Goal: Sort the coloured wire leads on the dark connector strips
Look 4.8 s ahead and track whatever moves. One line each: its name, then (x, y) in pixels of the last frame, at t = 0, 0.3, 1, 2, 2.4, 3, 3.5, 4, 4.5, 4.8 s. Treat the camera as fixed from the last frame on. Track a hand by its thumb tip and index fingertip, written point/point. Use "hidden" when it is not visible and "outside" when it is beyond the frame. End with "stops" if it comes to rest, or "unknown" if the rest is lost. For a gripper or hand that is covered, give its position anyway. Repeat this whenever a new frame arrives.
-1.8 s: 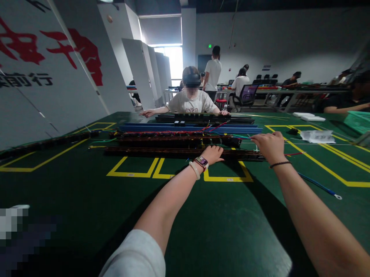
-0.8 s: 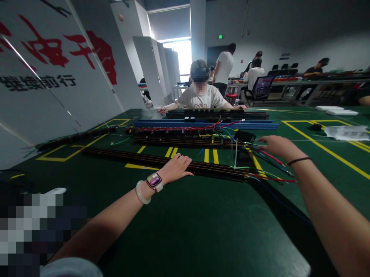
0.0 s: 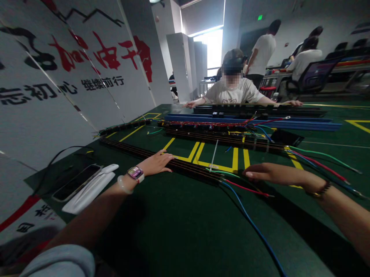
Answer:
long dark connector strip with coloured wire leads: (159, 158) (151, 157) (150, 161) (146, 164) stops
left hand: (172, 172)/(174, 159) (162, 171)/(166, 159) (224, 190)/(232, 201) (229, 198)/(237, 203) (228, 195)/(239, 202) (228, 194)/(238, 206) (230, 201)/(231, 205) (231, 199)/(236, 209) (229, 197)/(235, 210) (229, 198)/(231, 210)
right hand: (247, 175)/(243, 175) (231, 183)/(228, 178) (223, 195)/(224, 198) (237, 212)/(229, 205) (237, 201)/(232, 201) (237, 213)/(231, 209) (233, 221)/(229, 210) (233, 235)/(236, 224) (251, 189)/(254, 192) (244, 179)/(251, 180)

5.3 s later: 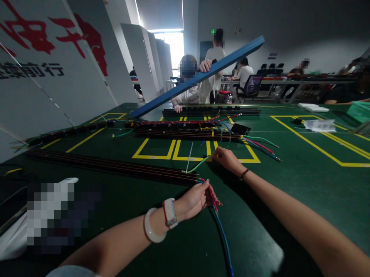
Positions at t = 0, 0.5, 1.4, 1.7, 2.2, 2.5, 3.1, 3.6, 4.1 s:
left hand: (208, 181)/(212, 190) (209, 180)/(213, 189) (213, 184)/(213, 192) (212, 183)/(214, 191) (212, 184)/(207, 197) (212, 188)/(203, 202) (217, 189)/(215, 204) (214, 190)/(215, 200) (211, 182)/(219, 194)
right hand: (212, 157)/(215, 157) (224, 206)/(211, 200) (203, 162)/(202, 167) (229, 168)/(225, 168) (223, 173)/(220, 169) (223, 172)/(220, 169) (213, 162)/(210, 168) (207, 181)/(214, 184) (208, 190)/(215, 195)

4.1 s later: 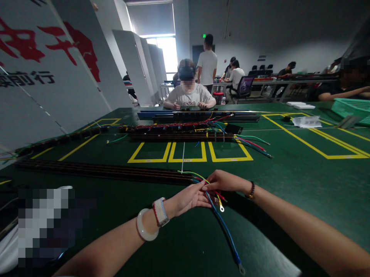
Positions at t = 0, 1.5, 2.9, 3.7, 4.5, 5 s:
left hand: (206, 181)/(214, 192) (206, 181)/(210, 186) stops
right hand: (203, 190)/(210, 194) (212, 201)/(214, 195) (211, 165)/(212, 163) (212, 169)/(210, 170) (210, 156)/(202, 161) (211, 169)/(210, 168)

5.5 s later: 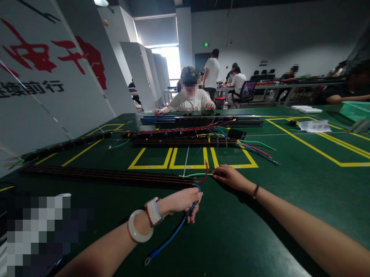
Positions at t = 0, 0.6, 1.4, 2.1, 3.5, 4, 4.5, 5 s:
left hand: (205, 194)/(200, 202) (205, 189)/(205, 200) (206, 192)/(204, 202) (207, 184)/(213, 183) (208, 178)/(216, 183) (208, 178)/(215, 185) (208, 178)/(214, 182) (210, 179)/(211, 183)
right hand: (214, 177)/(212, 175) (207, 189)/(199, 181) (204, 188)/(204, 171) (210, 184)/(206, 181) (211, 182)/(212, 187) (210, 185)/(211, 184) (214, 184)/(213, 181) (214, 190)/(209, 186)

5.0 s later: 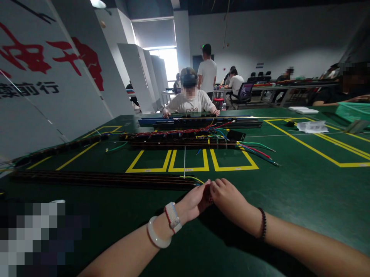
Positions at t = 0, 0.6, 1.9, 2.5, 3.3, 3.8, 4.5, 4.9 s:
left hand: (210, 182)/(212, 186) (210, 184)/(213, 188) (212, 184)/(220, 186) (210, 181)/(217, 180) (215, 185)/(222, 191) (215, 189)/(219, 191) (214, 187)/(218, 191) (212, 185)/(214, 195)
right hand: (215, 194)/(210, 190) (213, 185)/(224, 197) (217, 196)/(219, 204) (214, 193)/(217, 200) (223, 194)/(220, 195) (221, 197)/(217, 191) (214, 202)/(212, 203) (221, 168)/(220, 168)

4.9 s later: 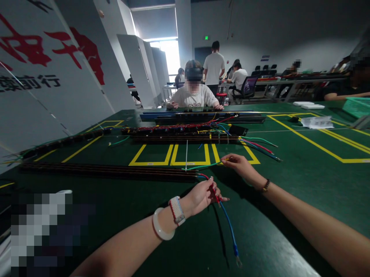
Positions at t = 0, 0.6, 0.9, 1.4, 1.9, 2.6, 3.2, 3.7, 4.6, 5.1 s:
left hand: (213, 178)/(215, 187) (214, 176)/(215, 186) (213, 178)/(217, 185) (211, 175)/(218, 182) (214, 181)/(215, 186) (213, 179)/(217, 186) (211, 184)/(204, 195) (214, 188)/(208, 205) (214, 195)/(207, 204) (215, 192)/(209, 202)
right hand: (222, 162)/(221, 161) (220, 161)/(220, 162) (223, 178)/(220, 172) (221, 188)/(214, 184) (198, 162)/(204, 166) (219, 163)/(215, 162) (218, 168)/(214, 167) (223, 172)/(218, 170) (207, 178)/(209, 164) (210, 176)/(205, 166)

